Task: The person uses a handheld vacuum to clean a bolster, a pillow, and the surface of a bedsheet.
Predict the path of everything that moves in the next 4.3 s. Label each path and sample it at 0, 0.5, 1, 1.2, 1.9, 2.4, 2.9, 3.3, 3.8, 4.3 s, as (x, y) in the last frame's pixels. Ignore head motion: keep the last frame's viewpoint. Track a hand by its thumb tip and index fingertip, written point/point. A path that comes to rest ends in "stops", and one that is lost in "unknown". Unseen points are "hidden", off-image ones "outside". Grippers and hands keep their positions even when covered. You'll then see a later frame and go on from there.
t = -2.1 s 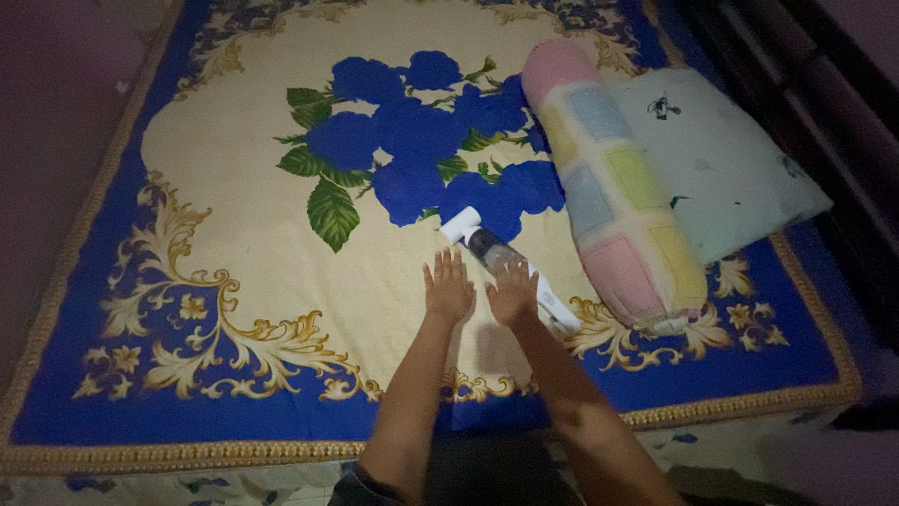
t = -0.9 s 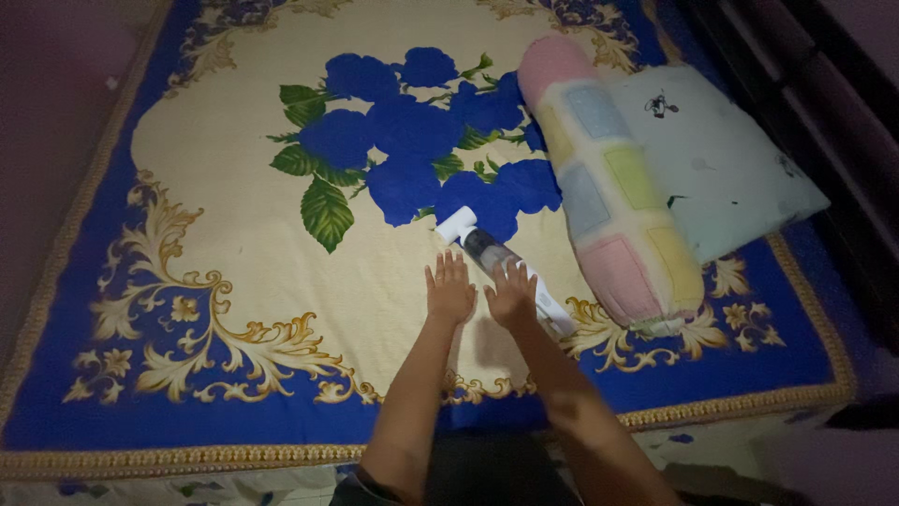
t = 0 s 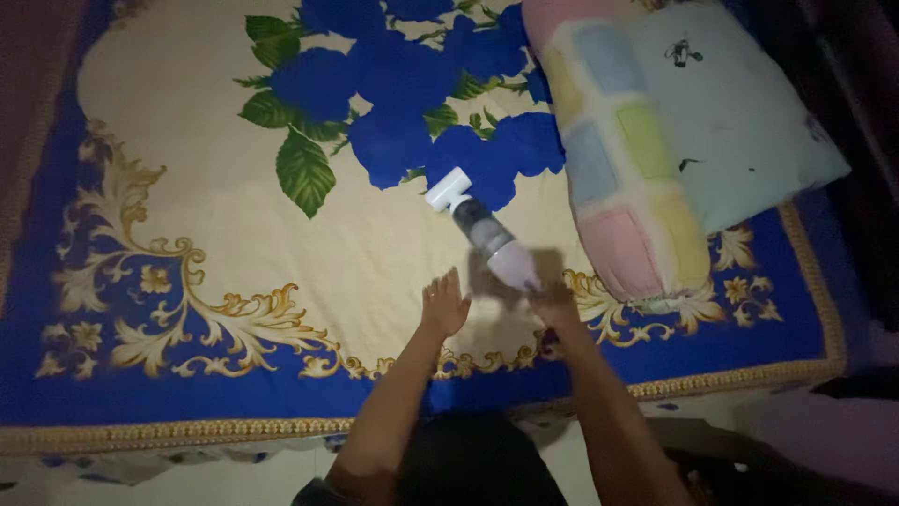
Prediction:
white handheld vacuum: (497, 246) (480, 352) (453, 425) (448, 430) (598, 381) (771, 393) (829, 403) (817, 380) (838, 332) (775, 340)
pastel patchwork bolster: (615, 143) (615, 143) (615, 143) (615, 143) (615, 143) (615, 143) (665, 229) (670, 251) (685, 260) (689, 264)
left hand: (468, 298)/(451, 268) (487, 371)/(469, 352) (467, 416)/(465, 399) (460, 421)/(465, 407) (562, 386)/(565, 379) (653, 378)/(648, 375) (685, 363)/(641, 346) (661, 439)/(617, 409) (676, 417)/(622, 397) (715, 419)/(673, 369)
right hand: (528, 300)/(527, 282) (507, 393)/(509, 374) (482, 468)/(486, 439) (479, 453)/(470, 456) (584, 436)/(578, 441) outside/(764, 490) outside outside/(827, 497) (814, 448)/(812, 417) (768, 462)/(766, 446)

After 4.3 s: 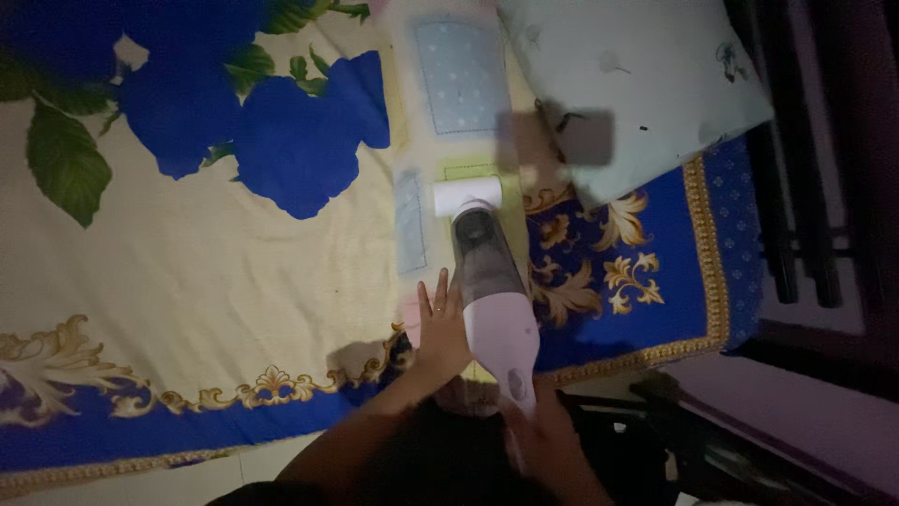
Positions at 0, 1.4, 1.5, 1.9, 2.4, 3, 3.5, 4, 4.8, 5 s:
white handheld vacuum: (494, 292) (455, 199) (454, 193) (458, 170) (514, 261) (491, 240) (437, 88) outside (403, 142) (444, 251)
pastel patchwork bolster: (457, 166) (424, 194) (419, 189) (418, 168) (453, 186) (443, 170) (436, 175) (442, 207) (520, 245) (495, 301)
left hand: (488, 344)/(456, 290) (491, 242)/(481, 202) (489, 236)/(481, 197) (461, 244)/(456, 201) (430, 218)/(404, 192) (428, 210)/(401, 185) (420, 225)/(409, 185) (443, 173)/(371, 147) (502, 313)/(510, 311) (399, 325)/(403, 323)
right hand: (508, 403)/(518, 379) (463, 299)/(471, 290) (461, 296)/(470, 293) (472, 279)/(483, 258) (536, 360)/(543, 325) (521, 340)/(530, 316) (456, 201)/(450, 178) (421, 74)/(439, 52) (500, 219)/(513, 157) (548, 299)/(539, 237)

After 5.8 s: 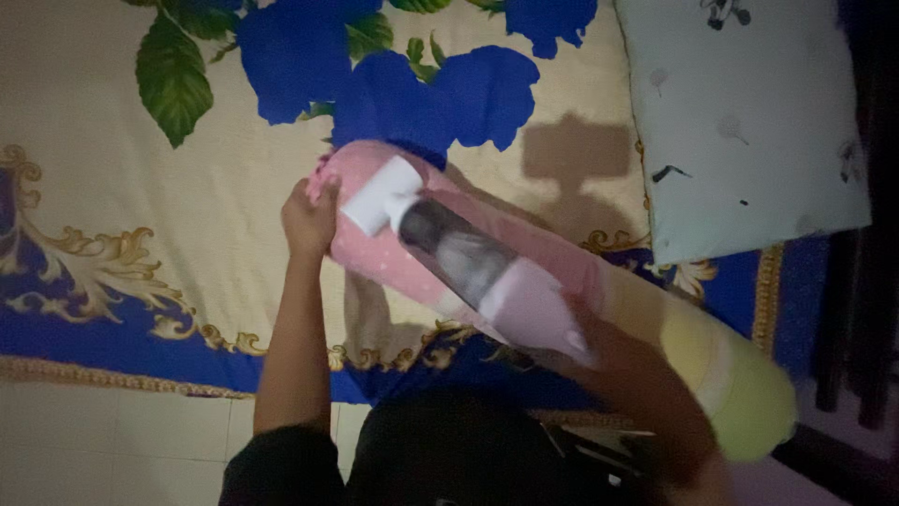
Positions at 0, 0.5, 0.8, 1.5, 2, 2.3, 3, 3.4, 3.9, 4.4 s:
white handheld vacuum: (494, 284) (537, 324) (475, 296) (647, 368) (696, 375) (705, 373) (596, 318) (560, 299) (531, 280) (472, 267)
pastel patchwork bolster: (562, 288) (557, 297) (546, 294) (556, 295) (545, 300) (505, 214) (515, 260) (531, 255) (544, 261) (530, 267)
left hand: (336, 178)/(305, 182) (319, 217)/(303, 222) (302, 221)/(288, 225) (470, 257)/(460, 238) (514, 245)/(503, 245) (486, 212)/(479, 233) (368, 211)/(344, 183) (353, 208)/(323, 184) (345, 217)/(311, 198) (304, 246)/(286, 223)
right hand: (553, 362)/(571, 300) (607, 387)/(607, 315) (521, 355)/(541, 293) (740, 441)/(728, 372) (802, 450)/(790, 389) (794, 438)/(789, 377) (679, 391)/(681, 327) (637, 369)/(634, 304) (603, 341)/(599, 278) (555, 312)/(539, 254)

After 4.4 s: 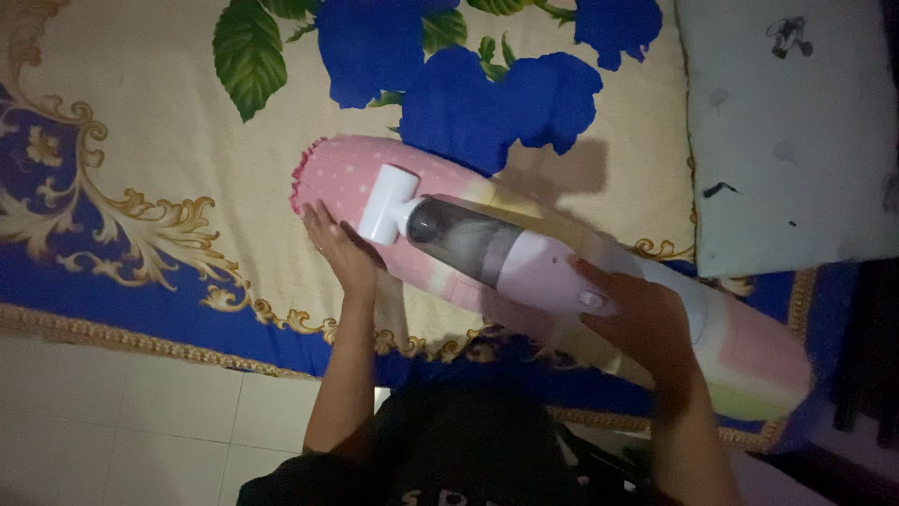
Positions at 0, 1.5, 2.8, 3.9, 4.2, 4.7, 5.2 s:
white handheld vacuum: (506, 261) (623, 291) (594, 267) (566, 228) (671, 272) (713, 354) (737, 352)
pastel patchwork bolster: (559, 267) (554, 237) (548, 281) (553, 275) (552, 260) (538, 282) (579, 202)
left hand: (338, 225)/(321, 201) (445, 178)/(418, 150) (474, 291)/(467, 262) (475, 272)/(465, 241) (489, 215)/(484, 201) (557, 246)/(555, 223) (509, 199)/(506, 163)
right hand: (585, 313)/(576, 255) (701, 367)/(709, 303) (677, 324)/(675, 268) (650, 281)/(649, 227) (760, 334)/(762, 274) (823, 415)/(810, 374) (819, 420)/(818, 370)

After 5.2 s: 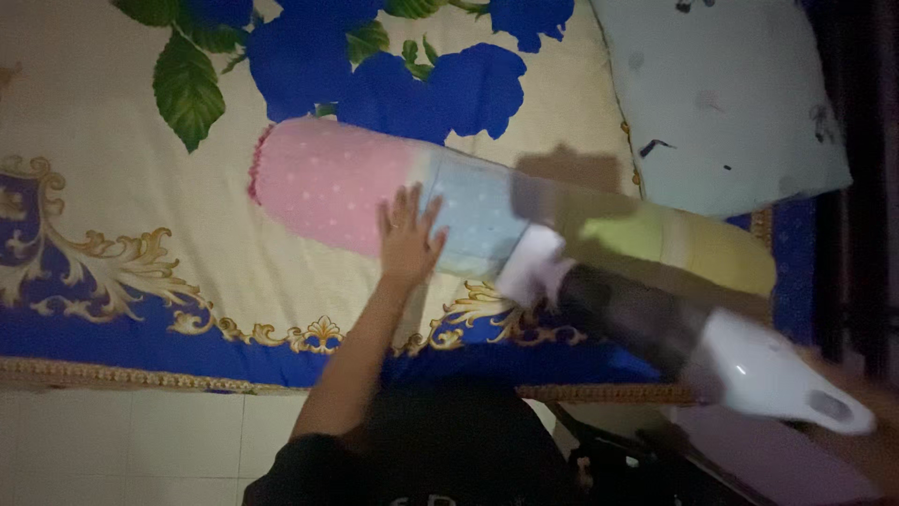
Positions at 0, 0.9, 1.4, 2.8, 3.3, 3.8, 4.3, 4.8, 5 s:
white handheld vacuum: (688, 349) (564, 271) (460, 225) (689, 323) (849, 386) (779, 367) (713, 328) (676, 307) (645, 321)
pastel patchwork bolster: (514, 222) (520, 230) (536, 239) (483, 226) (495, 233) (487, 279) (494, 286) (512, 296) (504, 314)
left hand: (446, 229)/(437, 193) (388, 217)/(365, 189) (357, 234)/(327, 217) (505, 260)/(477, 231) (571, 260)/(562, 236) (544, 263)/(537, 242) (528, 278)/(524, 253) (505, 271)/(495, 252) (487, 285)/(458, 266)
right hand: (769, 409)/(765, 358) (649, 333)/(651, 279) (542, 280)/(540, 222) (833, 393)/(817, 340) (790, 372)/(765, 319) (890, 410)/(858, 358) (842, 378)/(833, 349) (781, 351)/(768, 300) (745, 354)/(721, 302)

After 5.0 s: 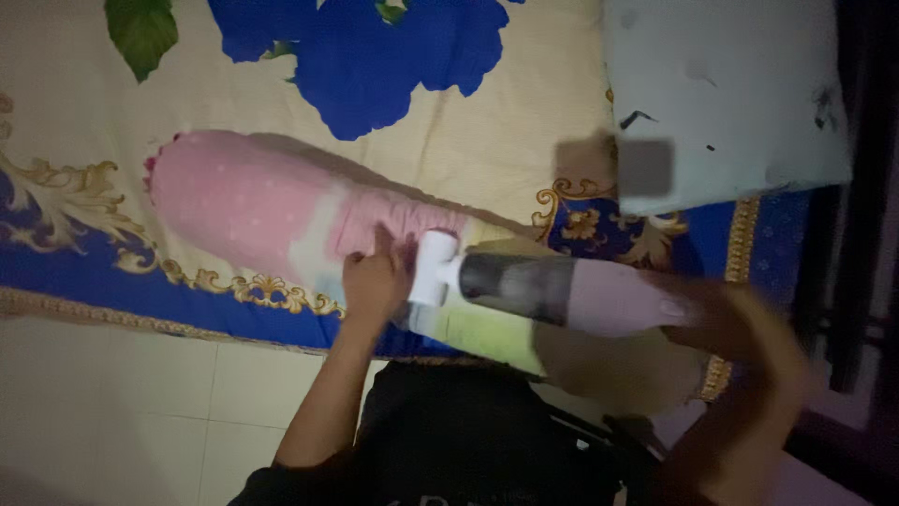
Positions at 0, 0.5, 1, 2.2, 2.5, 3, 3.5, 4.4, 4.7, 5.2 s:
white handheld vacuum: (567, 292) (563, 295) (736, 409) (597, 248) (697, 272) (791, 290) (799, 206) (702, 266) (648, 313) (614, 256)
pastel patchwork bolster: (421, 274) (421, 274) (418, 287) (467, 198) (468, 205) (468, 197) (460, 139) (410, 21) stops
pale blue printed pillow: (723, 59) (723, 59) (723, 59) (723, 59) (723, 59) (723, 59) (723, 59) (751, 40) (679, 113) (641, 176)
left hand: (403, 242)/(376, 220) (360, 201)/(351, 192) (496, 251)/(490, 229) (430, 227)/(409, 193) (433, 224)/(411, 189) (544, 247)/(531, 172) (472, 72)/(453, 90) (625, 171)/(607, 188) (549, 268)/(538, 277) (522, 336)/(534, 329)
right hand: (661, 334)/(647, 277) (658, 341)/(650, 286) (814, 470)/(810, 409) (683, 320)/(685, 260) (781, 355)/(797, 305) (850, 377)/(889, 340) (788, 305)/(858, 281) (700, 358)/(723, 338) (647, 432)/(661, 378) (588, 355)/(614, 305)

